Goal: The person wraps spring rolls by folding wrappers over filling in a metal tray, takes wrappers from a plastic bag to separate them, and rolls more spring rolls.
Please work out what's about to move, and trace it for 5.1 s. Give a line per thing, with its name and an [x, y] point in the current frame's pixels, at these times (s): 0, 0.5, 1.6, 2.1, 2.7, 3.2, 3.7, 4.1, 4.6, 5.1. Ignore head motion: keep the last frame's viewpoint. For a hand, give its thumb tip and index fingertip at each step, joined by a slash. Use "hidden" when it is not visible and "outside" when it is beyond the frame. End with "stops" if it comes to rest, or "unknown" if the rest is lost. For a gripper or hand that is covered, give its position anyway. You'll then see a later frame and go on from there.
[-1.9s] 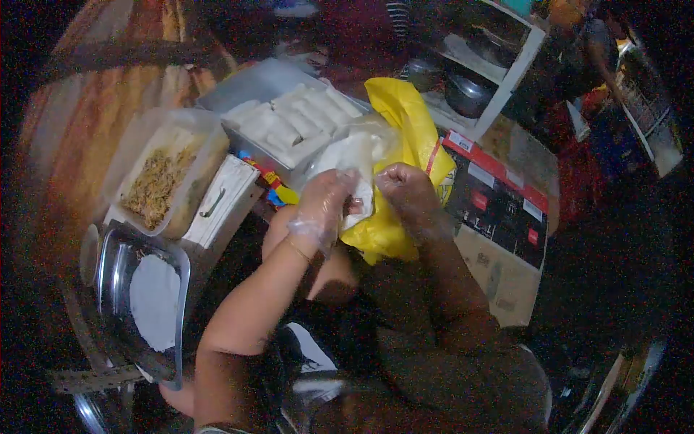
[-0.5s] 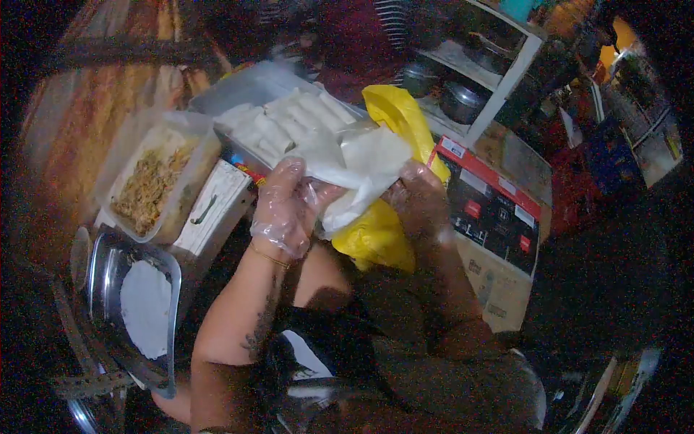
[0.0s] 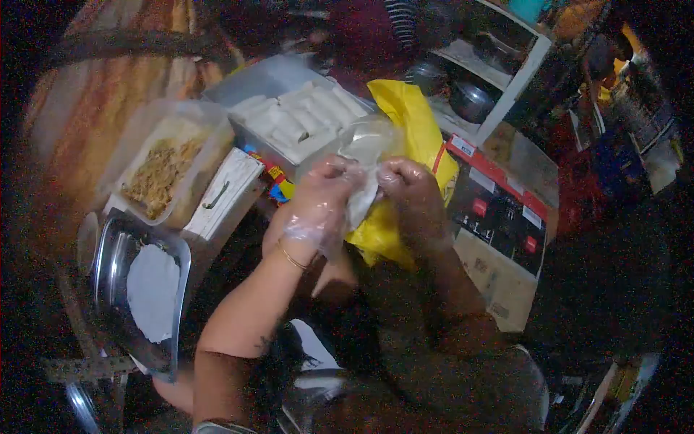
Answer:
round white spring roll wrapper: hidden [363, 189] [299, 146] [347, 191] [364, 192] [314, 210] [302, 192] [319, 161] [344, 193] [311, 210]
stack of white wrappers: [363, 190] [365, 202] [365, 157] stops
left hand: [362, 170]/[362, 169] [357, 175]/[356, 174] [252, 131]/[268, 109] [322, 154]/[330, 142] [321, 187]/[326, 174] [269, 175]/[274, 172] [276, 151]/[279, 146] [305, 131]/[314, 123] [343, 205]/[334, 179] [289, 195]/[311, 189]
right hand: [380, 174]/[378, 174] [376, 176]/[370, 179] [456, 173]/[465, 163] [358, 184]/[364, 179] [423, 165]/[408, 153] [362, 200]/[378, 142] [330, 226]/[342, 187] [348, 188]/[349, 180] [361, 180]/[356, 166] [317, 216]/[323, 202]

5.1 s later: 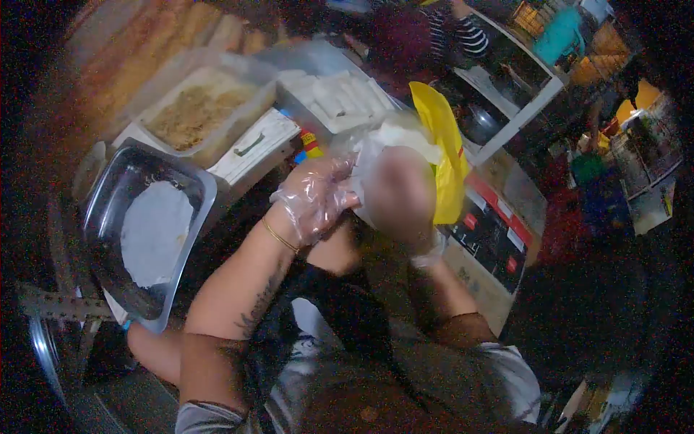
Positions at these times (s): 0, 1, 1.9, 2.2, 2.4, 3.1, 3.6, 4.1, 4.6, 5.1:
round white spring roll wrapper: [367, 174] [371, 181] [365, 179] [369, 181] [374, 160] [374, 180] [364, 174] [306, 143] [369, 118] [381, 114]
stack of white wrappers: [403, 136] [403, 136] [403, 136] [403, 136] [403, 136] [403, 136] [403, 136] [380, 153] [448, 85] [407, 107]
left hand: [349, 152]/[369, 153] [357, 158]/[362, 159] [357, 169]/[359, 166] [360, 170]/[362, 167] [375, 178]/[374, 174] [366, 174]/[366, 166] [349, 168]/[355, 163] [271, 129]/[279, 118] [350, 111]/[346, 98] [381, 126]/[372, 96]
right hand: [369, 182]/[384, 166] [388, 179]/[391, 173] [377, 179]/[383, 176] [375, 183]/[388, 173] [385, 181]/[395, 173] [396, 181]/[394, 174] [401, 179]/[405, 168] [422, 154]/[415, 141] [474, 72]/[475, 76] [417, 82]/[408, 85]

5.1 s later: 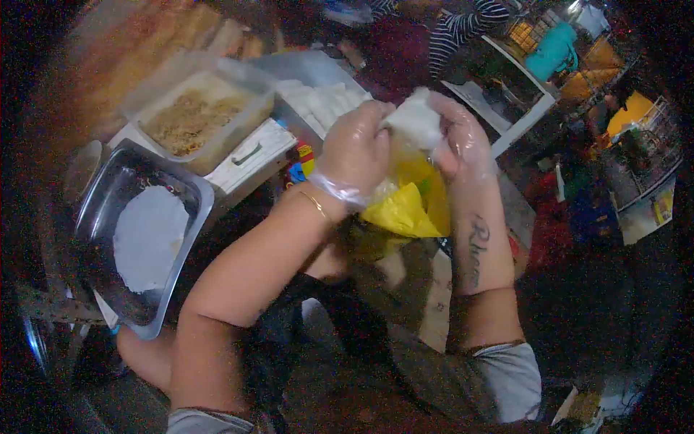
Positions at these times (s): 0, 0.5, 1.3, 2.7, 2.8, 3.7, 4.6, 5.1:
round white spring roll wrapper: [393, 125] [350, 169] [326, 178] [337, 173] [337, 173] [332, 167] [328, 170] [334, 177]
stack of white wrappers: [419, 119] [366, 132] [384, 148] stops
left hand: [392, 138]/[384, 106] [338, 143]/[352, 142] [293, 138]/[324, 141] [326, 167]/[326, 157] [328, 167]/[327, 159] [316, 171]/[313, 167] [320, 178]/[313, 176] [328, 179]/[325, 173]
right hand: [429, 94]/[420, 96] [378, 158]/[376, 150] [340, 192]/[343, 174] [340, 179]/[337, 179] [340, 178]/[337, 179] [336, 187]/[338, 180] [337, 179]/[336, 181] [345, 168]/[347, 168]

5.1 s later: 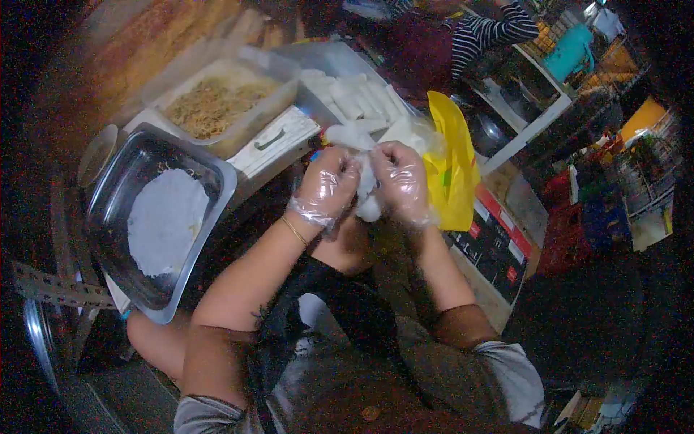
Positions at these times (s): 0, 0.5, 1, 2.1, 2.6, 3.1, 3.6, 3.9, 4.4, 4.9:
round white spring roll wrapper: [361, 165] [360, 170] [368, 173] [358, 185] [95, 316] [113, 308] [111, 261] [111, 256] [127, 233] [98, 240]
torn white spring roll wrapper: [167, 221] [167, 221] [167, 221] [167, 221] [171, 227] [168, 223] [150, 159] [161, 192] [167, 229] hidden
left hand: [356, 166]/[352, 161] [351, 161]/[344, 156] [356, 161]/[354, 160] [350, 155]/[345, 142] [67, 306]/[73, 286] [79, 316]/[85, 300] [73, 262]/[84, 245] [75, 251]/[85, 234] [106, 237]/[97, 221] [82, 251]/[86, 232]
right hand: [372, 156]/[374, 156] [373, 161]/[370, 162] [378, 164]/[375, 161] [369, 172]/[366, 152] [166, 191]/[163, 174] [154, 206]/[154, 182] [166, 158]/[149, 139] [150, 142]/[149, 110] [143, 201]/[129, 196] [154, 157]/[155, 136]

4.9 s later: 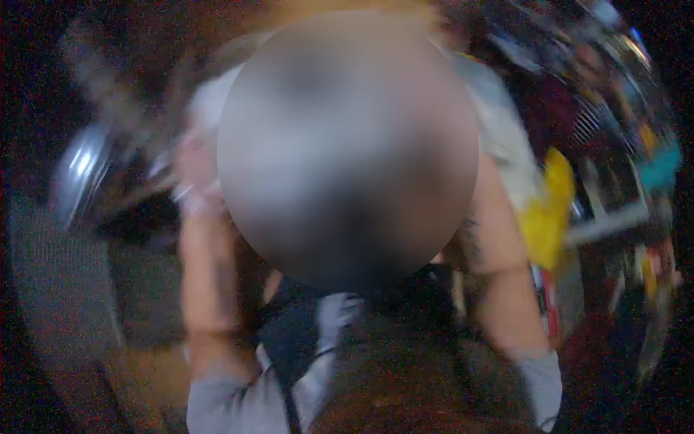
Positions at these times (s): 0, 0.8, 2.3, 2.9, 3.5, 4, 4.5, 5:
round white spring roll wrapper: [222, 119] [285, 131] [283, 123] [304, 137] [299, 147] stops
left hand: [197, 119]/[210, 106] [255, 113]/[257, 94] [215, 96]/[238, 85] [309, 153]/[318, 121] [250, 109]/[248, 92] [229, 104]/[230, 90] [233, 105]/[230, 84] [236, 115]/[233, 96]
right hand: [379, 79]/[376, 63] [342, 165]/[348, 154] [317, 245]/[298, 221] [402, 65]/[402, 51] [380, 47]/[379, 36] [376, 43]/[373, 30] [378, 47]/[378, 39] [397, 45]/[393, 38]

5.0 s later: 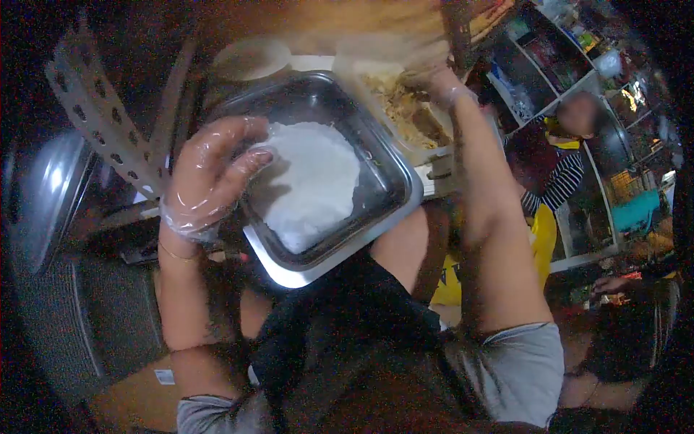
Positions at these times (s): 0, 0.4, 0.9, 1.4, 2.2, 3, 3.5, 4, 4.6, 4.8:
handful of vegetable filling: [414, 85] [422, 78] [303, 192] [315, 194] [326, 191] [329, 190] [329, 190] [313, 196] [318, 185] [319, 189]
left hand: [262, 157]/[259, 131] [257, 156]/[251, 132] [264, 179]/[255, 153] [292, 206]/[290, 193] [300, 199]/[293, 188] [283, 195]/[273, 172] [296, 185]/[275, 164] [287, 196]/[280, 175] [299, 200]/[290, 177] [302, 203]/[287, 179]
right hand: [410, 85]/[406, 76] [420, 58]/[418, 52] [325, 197]/[292, 170] [331, 206]/[322, 182] [338, 196]/[331, 174] [396, 100]/[395, 94] [423, 72]/[412, 71] [357, 193]/[332, 168] [361, 173]/[352, 164] [356, 177]/[347, 166]

